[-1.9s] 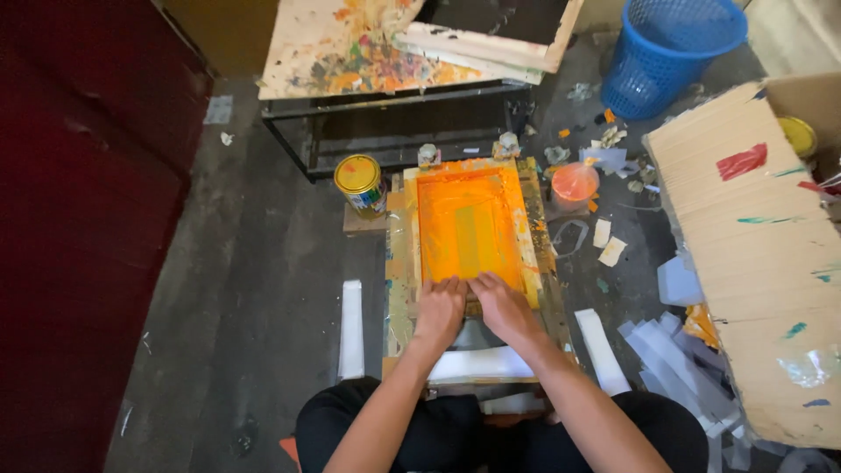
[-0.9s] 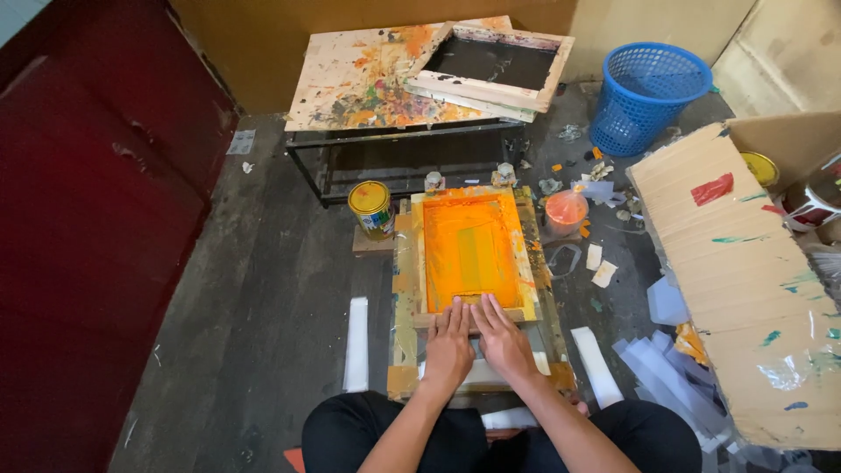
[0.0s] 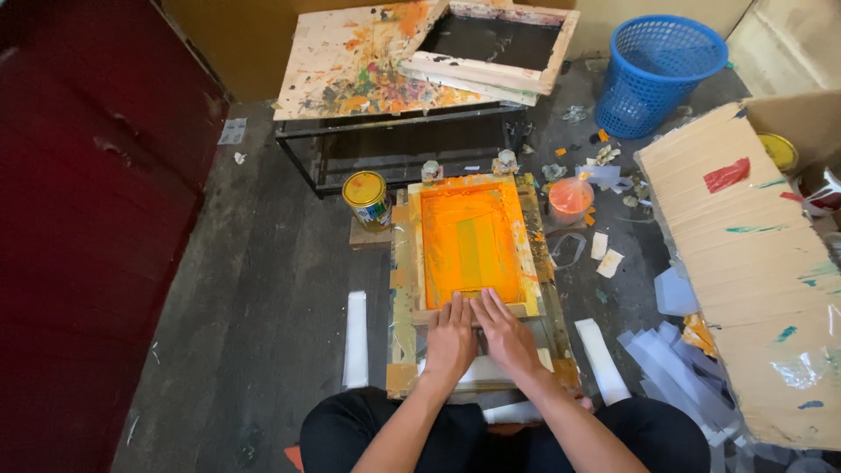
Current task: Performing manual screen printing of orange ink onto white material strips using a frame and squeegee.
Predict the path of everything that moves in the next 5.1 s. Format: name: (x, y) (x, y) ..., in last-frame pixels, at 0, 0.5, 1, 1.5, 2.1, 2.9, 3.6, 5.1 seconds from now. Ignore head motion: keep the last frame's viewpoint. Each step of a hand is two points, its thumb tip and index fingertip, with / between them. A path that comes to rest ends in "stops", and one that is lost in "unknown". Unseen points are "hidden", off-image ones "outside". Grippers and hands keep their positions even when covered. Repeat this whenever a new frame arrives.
wooden squeegee: (469, 298) (470, 264) (463, 227) (466, 259) (473, 305) (471, 301) (472, 298) (467, 246)
left hand: (473, 330)/(467, 300) (461, 272)/(465, 257) (453, 230)/(458, 218) (456, 260)/(463, 252) (464, 314)/(469, 308) (472, 334)/(469, 303) (470, 330)/(468, 302) (458, 246)/(463, 237)
right hand: (491, 324)/(471, 303) (484, 281)/(467, 260) (479, 240)/(464, 223) (485, 272)/(466, 255) (493, 317)/(472, 303) (488, 326)/(470, 306) (487, 323)/(471, 305) (479, 264)/(465, 241)

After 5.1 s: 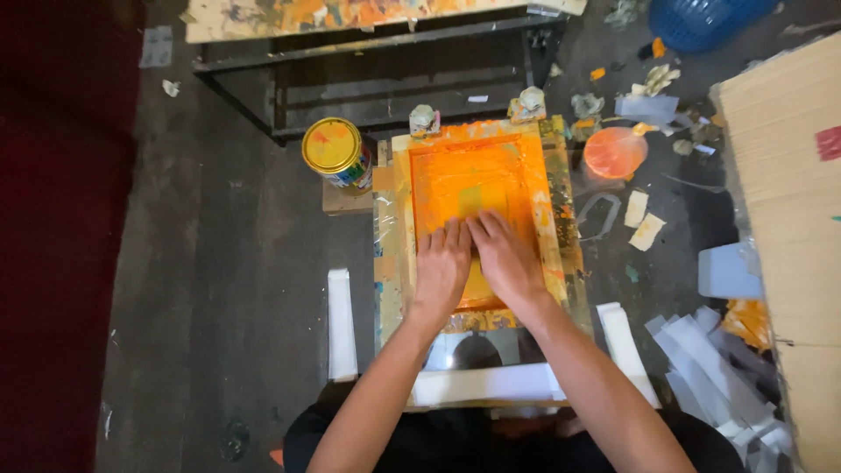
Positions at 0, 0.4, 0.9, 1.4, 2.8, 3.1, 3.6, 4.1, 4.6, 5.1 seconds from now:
wooden squeegee: (470, 231) (478, 293) (482, 321) (481, 316) (477, 281) (464, 220) (464, 221) (477, 298) (480, 321) (480, 318)
orange-inked wooden screen frame: (477, 223) (478, 233) (484, 251) (483, 252) (476, 239) (471, 228) (474, 224) (476, 234) (482, 254) (480, 254)
left hand: (459, 239)/(465, 224) (465, 307)/(470, 298) (476, 352)/(481, 326) (483, 353)/(477, 320) (462, 293)/(472, 271) (452, 231)/(461, 210) (452, 228)/(461, 212) (464, 307)/(472, 297) (472, 360)/(475, 322) (482, 363)/(475, 323)
right hand: (485, 250)/(467, 220) (485, 303)/(470, 275) (494, 331)/(475, 305) (488, 345)/(479, 310) (501, 299)/(477, 270) (489, 240)/(466, 214) (491, 239)/(465, 214) (497, 312)/(475, 299) (509, 351)/(482, 323) (502, 357)/(481, 327)

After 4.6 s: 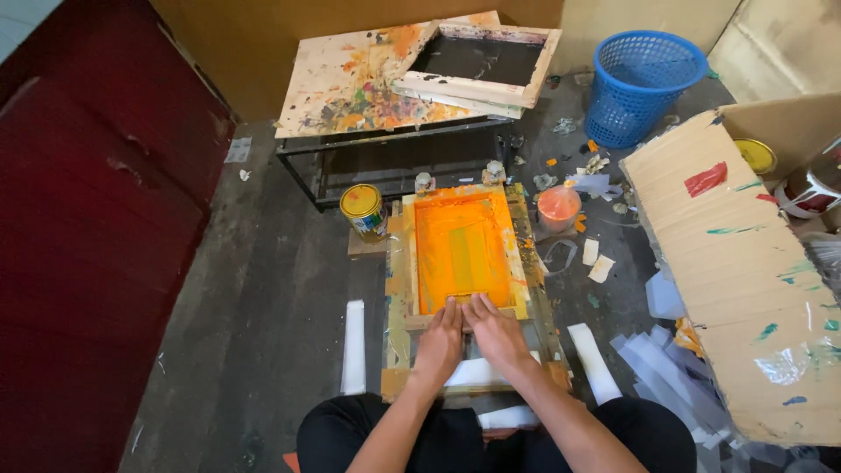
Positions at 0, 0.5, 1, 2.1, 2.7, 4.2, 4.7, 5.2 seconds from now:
wooden squeegee: (461, 305) (462, 305) (461, 304) (453, 244) (453, 245) (464, 313) stops
left hand: (456, 336)/(458, 306) (465, 343)/(459, 311) (461, 341)/(457, 309) (444, 249)/(451, 237) (444, 249)/(449, 238) (465, 350)/(459, 314) (467, 344)/(460, 309) (464, 335)/(459, 321)
right hand: (483, 327)/(463, 307) (479, 333)/(463, 310) (478, 333)/(463, 305) (472, 256)/(454, 239) (473, 256)/(455, 240) (482, 340)/(466, 317) (474, 324)/(467, 311) (471, 324)/(471, 322)

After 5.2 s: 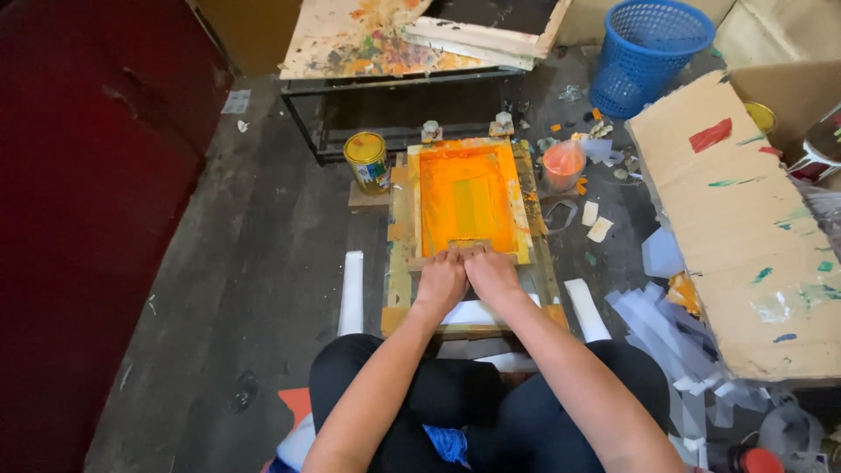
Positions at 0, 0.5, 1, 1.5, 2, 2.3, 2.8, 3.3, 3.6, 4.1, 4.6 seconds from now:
wooden squeegee: (467, 250) (465, 244) (458, 186) (461, 211) (463, 250) (464, 248) (465, 246) (465, 245) (464, 244) (467, 242) (456, 185)
left hand: (465, 276)/(460, 262) (458, 257)/(461, 242) (447, 190)/(452, 175) (449, 214)/(457, 206) (451, 255)/(454, 258) (459, 275)/(458, 249) (465, 281)/(459, 251) (464, 281)/(459, 251) (464, 280)/(459, 251) (461, 253)/(464, 241) (445, 189)/(452, 178)
right hand: (473, 262)/(472, 262) (476, 244)/(462, 239) (469, 185)/(457, 176) (471, 208)/(463, 206) (482, 255)/(466, 243) (481, 271)/(464, 247) (481, 275)/(465, 248) (485, 270)/(466, 250) (484, 268)/(465, 248) (481, 246)/(468, 234) (471, 192)/(457, 178)

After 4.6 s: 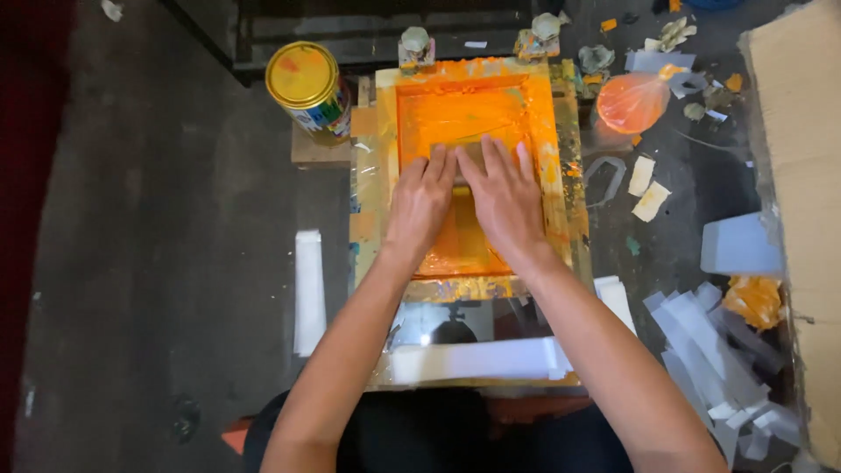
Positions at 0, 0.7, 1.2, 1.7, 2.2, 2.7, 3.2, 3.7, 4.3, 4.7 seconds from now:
wooden squeegee: (460, 166) (464, 226) (470, 273) (474, 287) (473, 282) (472, 278) (469, 279) (464, 184) (464, 191) (466, 269)
orange-inked wooden screen frame: (468, 179) (469, 183) (477, 193) (483, 211) (484, 205) (482, 203) (480, 200) (470, 180) (472, 177) (478, 190)
left hand: (440, 170)/(452, 153) (450, 231)/(460, 218) (453, 286)/(466, 277) (461, 324)/(466, 290) (465, 322)/(467, 287) (464, 322)/(468, 287) (459, 308)/(467, 278) (446, 188)/(458, 170) (445, 191)/(457, 179) (446, 273)/(460, 267)
right hand: (484, 180)/(461, 153) (488, 237)/(461, 211) (488, 280)/(466, 258) (501, 330)/(475, 292) (502, 322)/(476, 288) (500, 316)/(475, 283) (494, 299)/(471, 273) (484, 195)/(466, 170) (481, 197)/(463, 175) (489, 276)/(471, 258)

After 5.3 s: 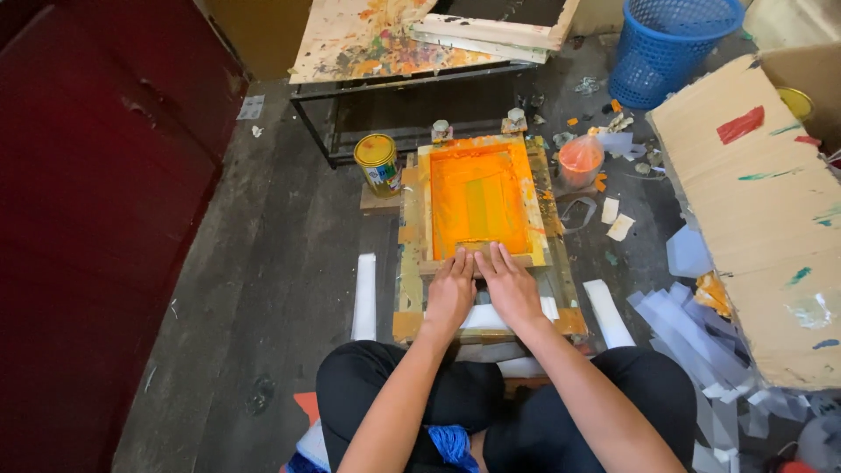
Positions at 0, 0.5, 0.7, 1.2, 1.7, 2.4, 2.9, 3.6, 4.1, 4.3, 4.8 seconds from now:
wooden squeegee: (476, 251) (475, 251) (475, 251) (474, 251) (473, 223) (473, 199) (477, 248) stops
left hand: (470, 282)/(470, 255) (469, 283)/(470, 256) (468, 282)/(470, 255) (469, 281)/(468, 253) (469, 235)/(472, 215) (463, 208)/(471, 191) (467, 257)/(469, 254) (474, 281)/(475, 252) stops
right hand: (494, 282)/(477, 256) (494, 282)/(477, 256) (494, 281)/(477, 256) (494, 272)/(478, 254) (484, 221)/(474, 210) (484, 200)/(474, 190) (491, 252)/(480, 242) (493, 277)/(480, 253) stops

